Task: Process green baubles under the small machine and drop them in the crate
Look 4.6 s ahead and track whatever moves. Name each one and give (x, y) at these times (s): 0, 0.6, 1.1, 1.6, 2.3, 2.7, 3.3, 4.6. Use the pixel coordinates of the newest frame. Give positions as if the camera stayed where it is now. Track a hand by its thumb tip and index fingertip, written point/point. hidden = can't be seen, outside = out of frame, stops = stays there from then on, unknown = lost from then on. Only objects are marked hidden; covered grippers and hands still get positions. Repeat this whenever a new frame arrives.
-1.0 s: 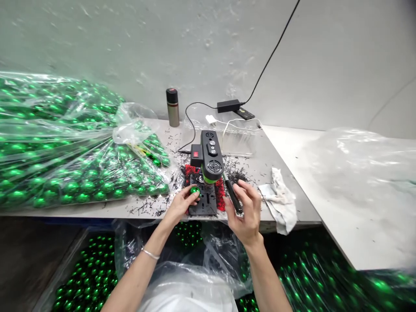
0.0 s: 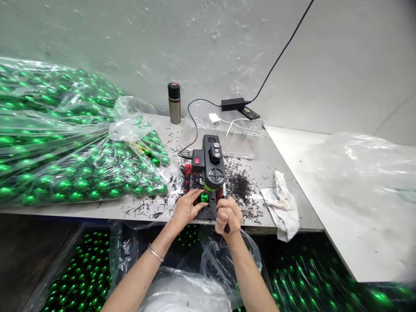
shiny green bauble: hidden hidden hidden hidden hidden (169, 161) (198, 194) (204, 197)
black-handled drill press lever: (226, 216) (227, 215) (225, 215) (227, 215) (231, 214) stops
left hand: (206, 201)/(206, 192) (206, 202)/(206, 192) (205, 202)/(206, 192) (205, 201)/(206, 192) (168, 181)/(170, 177) (171, 164)/(172, 159) (202, 195)/(200, 189) (204, 201)/(204, 191)

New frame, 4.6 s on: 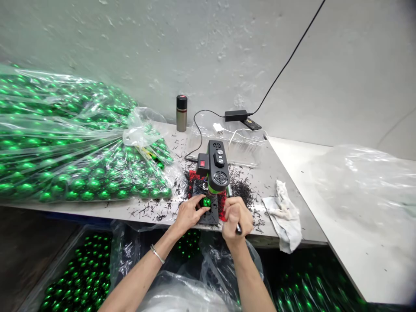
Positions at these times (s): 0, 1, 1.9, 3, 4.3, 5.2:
shiny green bauble: hidden (165, 165) (204, 200) (205, 204) (206, 201) (203, 252)
black-handled drill press lever: (235, 216) (233, 217) (238, 212) (236, 213) (226, 218) (237, 212)
left hand: (207, 206)/(206, 196) (170, 168)/(168, 164) (205, 204)/(204, 195) (206, 206)/(206, 197) (207, 206)/(207, 198) (191, 236)/(196, 221)
right hand: (232, 208)/(224, 220) (230, 208)/(225, 223) (233, 202)/(226, 216) (233, 204)/(225, 216) (223, 217)/(216, 221) (233, 203)/(226, 218)

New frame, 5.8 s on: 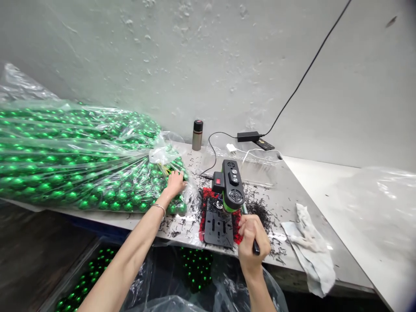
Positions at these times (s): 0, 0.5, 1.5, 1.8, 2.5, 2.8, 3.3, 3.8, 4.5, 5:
shiny green bauble: hidden (186, 176) (210, 216) (216, 220) (220, 221) (220, 222) (221, 222) (217, 223) hidden hidden
shiny green bauble: hidden hidden (201, 230) hidden hidden hidden hidden hidden (198, 240) (213, 216)
black-handled drill press lever: (252, 235) (250, 235) (255, 229) (254, 231) (251, 238) (244, 241) (243, 243) (256, 229) (251, 234) (255, 230)
left hand: (185, 182)/(184, 176) (189, 177)/(189, 175) (213, 218)/(212, 211) (217, 225)/(217, 215) (222, 226)/(220, 217) (221, 226)/(220, 218) (222, 226)/(219, 219) (220, 232)/(217, 223) (200, 236)/(203, 233) (217, 219)/(214, 211)
right hand: (247, 224)/(242, 238) (247, 225)/(240, 239) (250, 217)/(245, 231) (250, 218)/(243, 232) (247, 228)/(239, 239) (242, 237)/(233, 242) (241, 239)/(232, 242) (250, 220)/(243, 235) (248, 224)/(240, 238) (251, 219)/(243, 232)

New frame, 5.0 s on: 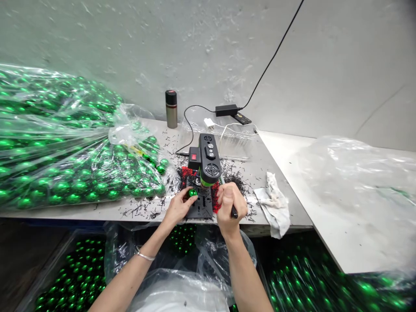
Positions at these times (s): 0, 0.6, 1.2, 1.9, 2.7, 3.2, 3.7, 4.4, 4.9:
shiny green bauble: (192, 193) (198, 196) (200, 197) (200, 197) hidden hidden hidden hidden hidden
shiny green bauble: (164, 162) (164, 162) (164, 162) (164, 162) (164, 162) (168, 170) (193, 193) (200, 197) (200, 197)
black-handled drill press lever: (230, 201) (228, 203) (226, 208) (216, 213) (226, 208) (226, 208) (225, 208) (223, 211) (220, 212)
left hand: (197, 195)/(194, 188) (201, 199)/(200, 190) (201, 200)/(201, 191) (202, 201)/(201, 192) (170, 182)/(171, 176) (174, 172)/(173, 165) (196, 196)/(195, 187) (202, 200)/(200, 192) (203, 200)/(201, 193)
right hand: (226, 191)/(219, 205) (225, 194)/(217, 207) (222, 201)/(215, 211) (215, 211)/(209, 215) (225, 198)/(218, 211) (224, 199)/(216, 212) (222, 199)/(215, 212) (221, 205)/(213, 213) (218, 210)/(210, 214)

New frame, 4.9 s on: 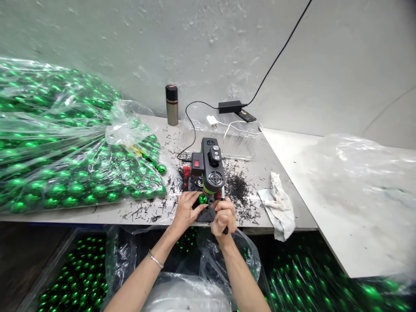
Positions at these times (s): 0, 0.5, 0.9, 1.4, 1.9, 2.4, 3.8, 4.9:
shiny green bauble: (162, 169) (162, 169) (162, 169) (167, 172) (197, 196) (201, 200) (203, 199) hidden
black-handled drill press lever: (224, 218) (238, 207) (232, 214) (231, 215) (230, 216) (229, 217) (221, 219) (231, 214)
left hand: (205, 202)/(204, 194) (203, 210)/(203, 199) (174, 186)/(175, 179) (176, 174)/(173, 167) (199, 198)/(198, 190) (202, 201)/(201, 193) (204, 202)/(204, 193) (163, 166)/(163, 164)
right hand: (223, 215)/(214, 219) (233, 199)/(226, 214) (230, 204)/(222, 218) (229, 206)/(220, 219) (227, 207)/(218, 219) (226, 209)/(218, 221) (220, 215)/(213, 220) (230, 204)/(221, 218)

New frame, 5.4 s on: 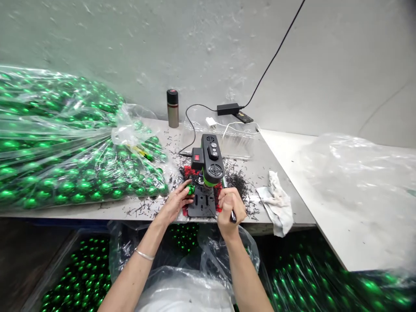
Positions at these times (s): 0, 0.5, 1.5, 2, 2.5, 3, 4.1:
shiny green bauble: (190, 189) (200, 195) (204, 192) (203, 194) (191, 235) hidden hidden
shiny green bauble: hidden hidden hidden hidden hidden (168, 160) (191, 199)
left hand: (191, 188)/(191, 180) (202, 199)/(201, 190) (206, 201)/(204, 192) (206, 199)/(205, 191) (185, 194)/(185, 184) (170, 163)/(171, 159) (198, 202)/(195, 193)
right hand: (228, 196)/(220, 210) (226, 197)/(220, 211) (224, 209)/(215, 213) (223, 206)/(216, 213) (230, 194)/(222, 207) (228, 198)/(221, 211) (226, 197)/(220, 211)

